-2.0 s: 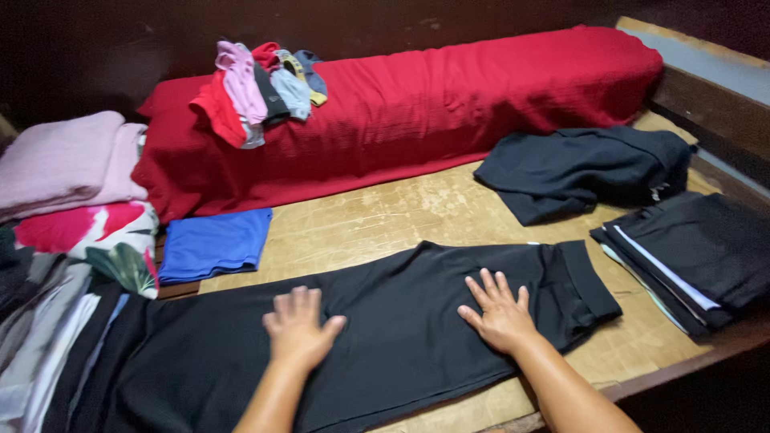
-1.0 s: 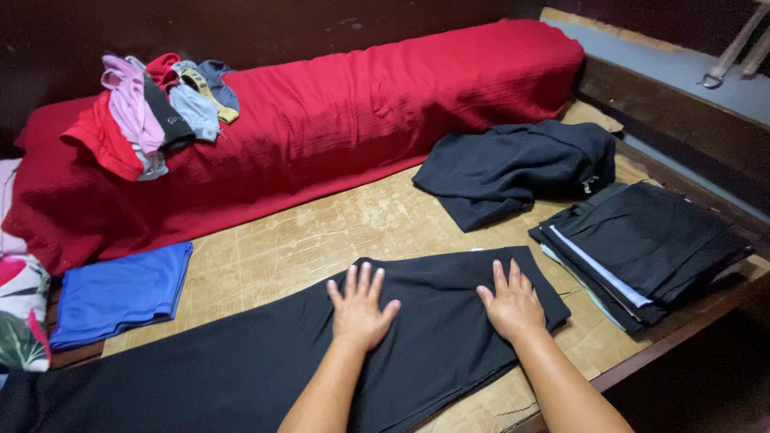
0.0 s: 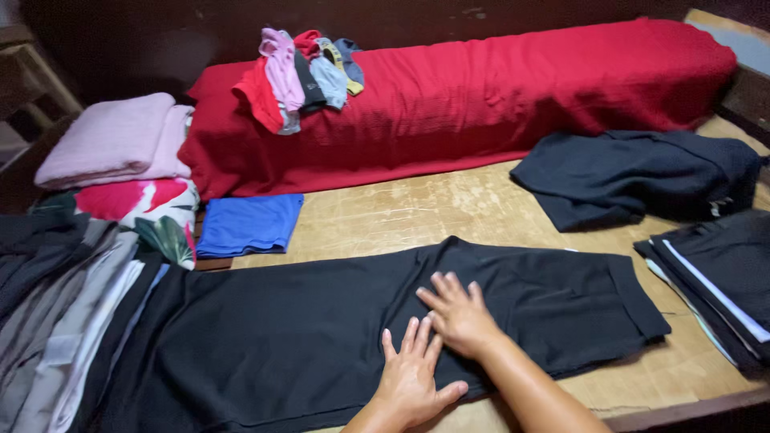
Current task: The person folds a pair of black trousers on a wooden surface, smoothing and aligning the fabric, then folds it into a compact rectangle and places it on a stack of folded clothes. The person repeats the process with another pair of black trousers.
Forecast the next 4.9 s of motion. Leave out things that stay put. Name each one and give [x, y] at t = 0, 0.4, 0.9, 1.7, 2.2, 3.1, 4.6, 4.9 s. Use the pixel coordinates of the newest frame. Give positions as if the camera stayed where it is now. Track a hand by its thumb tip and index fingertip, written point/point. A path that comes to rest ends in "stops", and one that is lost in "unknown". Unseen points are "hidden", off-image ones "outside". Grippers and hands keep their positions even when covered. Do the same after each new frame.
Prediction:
black trousers: [361, 327] [388, 330] [380, 331] [391, 325] [381, 334] [414, 330] [393, 319] [391, 326]
left hand: [463, 385]/[439, 333] [377, 308]/[357, 281] [318, 288]/[295, 263] [367, 275]/[351, 250] [294, 303]/[272, 281] [407, 305]/[387, 274] [523, 335]/[504, 291] [524, 344]/[505, 295]
right hand: [431, 318]/[422, 290] [413, 308]/[421, 274] [431, 298]/[445, 265] [430, 297]/[445, 264] [430, 298]/[445, 266] [562, 306]/[585, 281] [589, 286]/[604, 262] [613, 295]/[632, 279]

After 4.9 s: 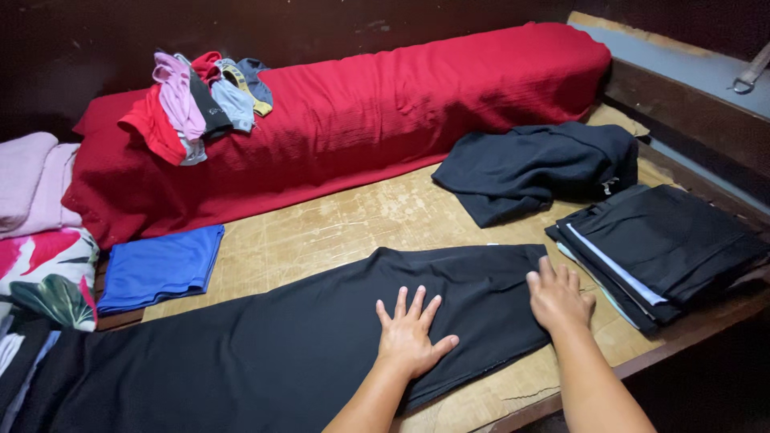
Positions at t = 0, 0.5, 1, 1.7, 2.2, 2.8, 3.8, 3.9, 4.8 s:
black trousers: [331, 349] [331, 349] [329, 350] [256, 378] [229, 394] [269, 364] [251, 383] [252, 380] [313, 349]
left hand: [457, 342]/[436, 296] [455, 340]/[433, 297] [452, 336]/[430, 296] [319, 315]/[318, 326] [288, 327]/[283, 323] [251, 337]/[231, 311] [421, 421]/[393, 345] [432, 432]/[418, 364] [486, 371]/[484, 341]
right hand: [532, 276]/[547, 259] [538, 287]/[562, 286] [531, 257]/[531, 250] [312, 359]/[318, 338] [284, 401]/[275, 366] outside/[243, 420] [372, 294]/[379, 270] [382, 278]/[396, 257] [427, 241]/[437, 233]

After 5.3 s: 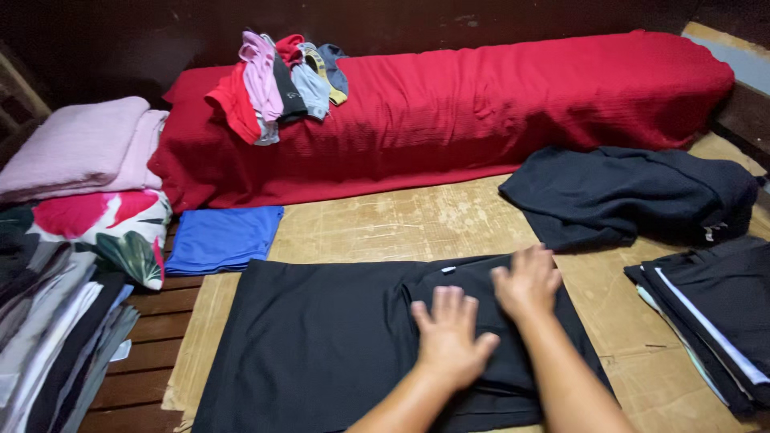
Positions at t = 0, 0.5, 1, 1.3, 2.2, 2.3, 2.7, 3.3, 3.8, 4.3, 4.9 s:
black trousers: [391, 343] [398, 347] [402, 346] [390, 345] [407, 347] [411, 344] [414, 336] [412, 340] [425, 346] [417, 344] [404, 346]
left hand: [494, 339]/[468, 297] [371, 331]/[348, 298] [307, 330]/[281, 303] [296, 333]/[268, 307] [273, 338]/[244, 317] [274, 339]/[244, 318] [268, 339]/[235, 320] [263, 338]/[227, 323] [247, 342]/[220, 340] [252, 356]/[228, 353] [245, 348]/[232, 361]
right hand: [495, 270]/[524, 241] [403, 308]/[415, 276] [431, 279]/[427, 262] [405, 293]/[421, 265] [317, 345]/[330, 305] [321, 334]/[335, 294] [327, 305]/[344, 268] [332, 313]/[352, 275] [334, 355]/[352, 314] [310, 396]/[327, 343] outside/[241, 378]

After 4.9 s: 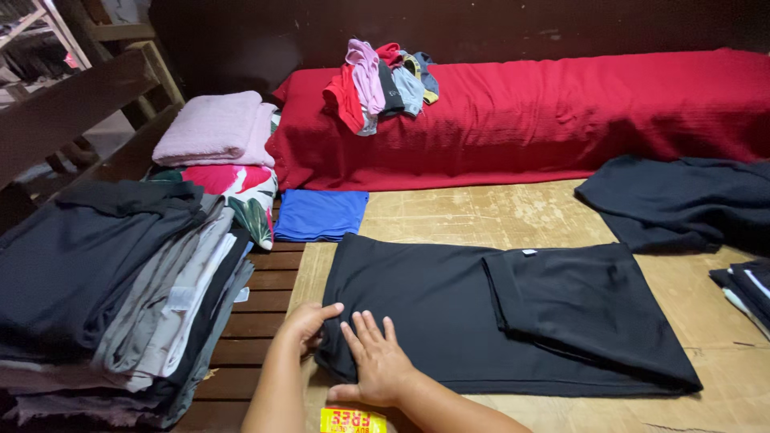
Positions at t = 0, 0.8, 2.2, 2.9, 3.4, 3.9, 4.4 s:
black trousers: [487, 319] [490, 324] [429, 337] [468, 342] [498, 322] [491, 325] [492, 326]
left hand: [340, 306]/[328, 315] [345, 284]/[335, 284] [356, 284]/[336, 262] [472, 318]/[452, 283] [482, 315]/[461, 280] [433, 302]/[413, 272] [339, 281]/[327, 259]
right hand: [332, 397]/[349, 323] [334, 366]/[338, 340] [442, 319]/[451, 291] [580, 298]/[560, 260] outside/[768, 234] [689, 307]/[673, 281] [723, 314]/[727, 289]

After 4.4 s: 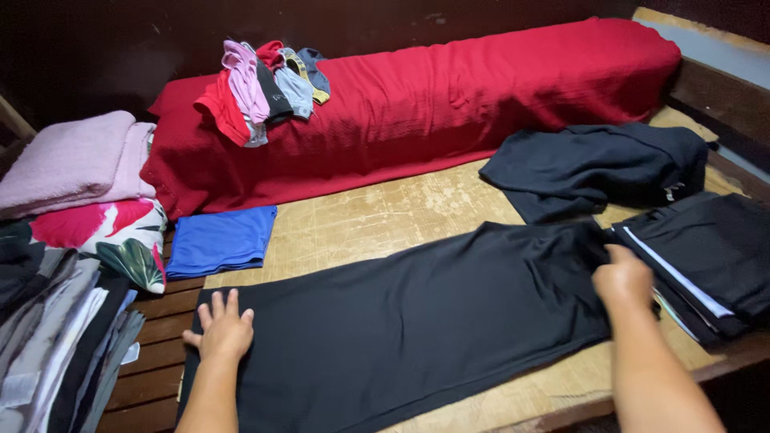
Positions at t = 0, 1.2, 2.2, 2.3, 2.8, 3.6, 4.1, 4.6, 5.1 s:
black trousers: [415, 325] [408, 309] [412, 312] [414, 313] [396, 310] [407, 314] [431, 303] [403, 311] [411, 312]
left hand: [250, 312]/[234, 290] [232, 283]/[224, 267] [356, 298]/[332, 272] [355, 299]/[331, 274] [388, 335]/[367, 301] [237, 346]/[207, 324] [329, 302]/[312, 274] [269, 295]/[247, 272] [225, 330]/[197, 312]
right hand: [610, 268]/[611, 244] [464, 234]/[466, 215] [564, 265]/[585, 243] [553, 265]/[570, 240] [410, 324]/[409, 289] [433, 295]/[450, 262] [361, 311]/[362, 279] [395, 276]/[403, 246] [435, 283]/[446, 254]

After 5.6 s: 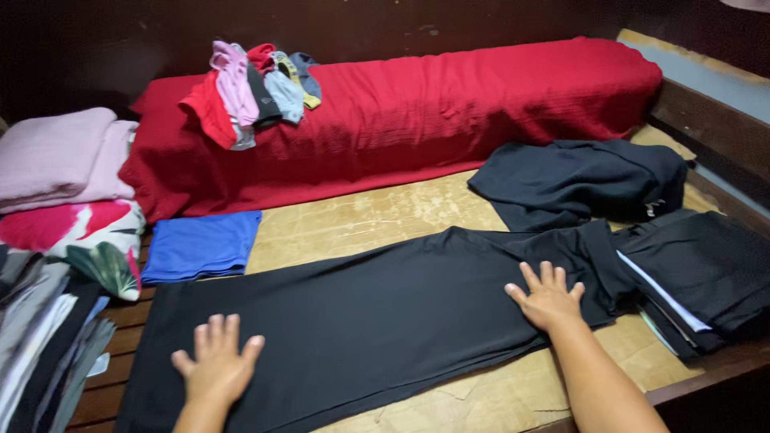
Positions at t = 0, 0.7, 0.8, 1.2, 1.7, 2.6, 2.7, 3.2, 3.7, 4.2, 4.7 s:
black trousers: [397, 322] [373, 314] [374, 313] [378, 309] [397, 307] [400, 304] [403, 306] [391, 306] [349, 322] [337, 327] [334, 326]
left hand: [257, 341]/[229, 317] [449, 316]/[431, 280] [451, 316]/[434, 280] [459, 300]/[444, 266] [526, 280]/[514, 248] [559, 285]/[533, 241] [561, 284]/[536, 240] [582, 320]/[559, 283] [406, 255]/[431, 266] [410, 253]/[411, 264] [394, 269]/[383, 261]
right hand: [508, 289]/[525, 263] [582, 266]/[608, 259] [581, 267]/[604, 260] [611, 243]/[626, 241] [606, 246]/[613, 253] [613, 246]/[617, 249] [607, 247]/[614, 252] [601, 235]/[616, 235] [431, 284]/[436, 279] [434, 322]/[434, 300] [417, 336]/[409, 315]

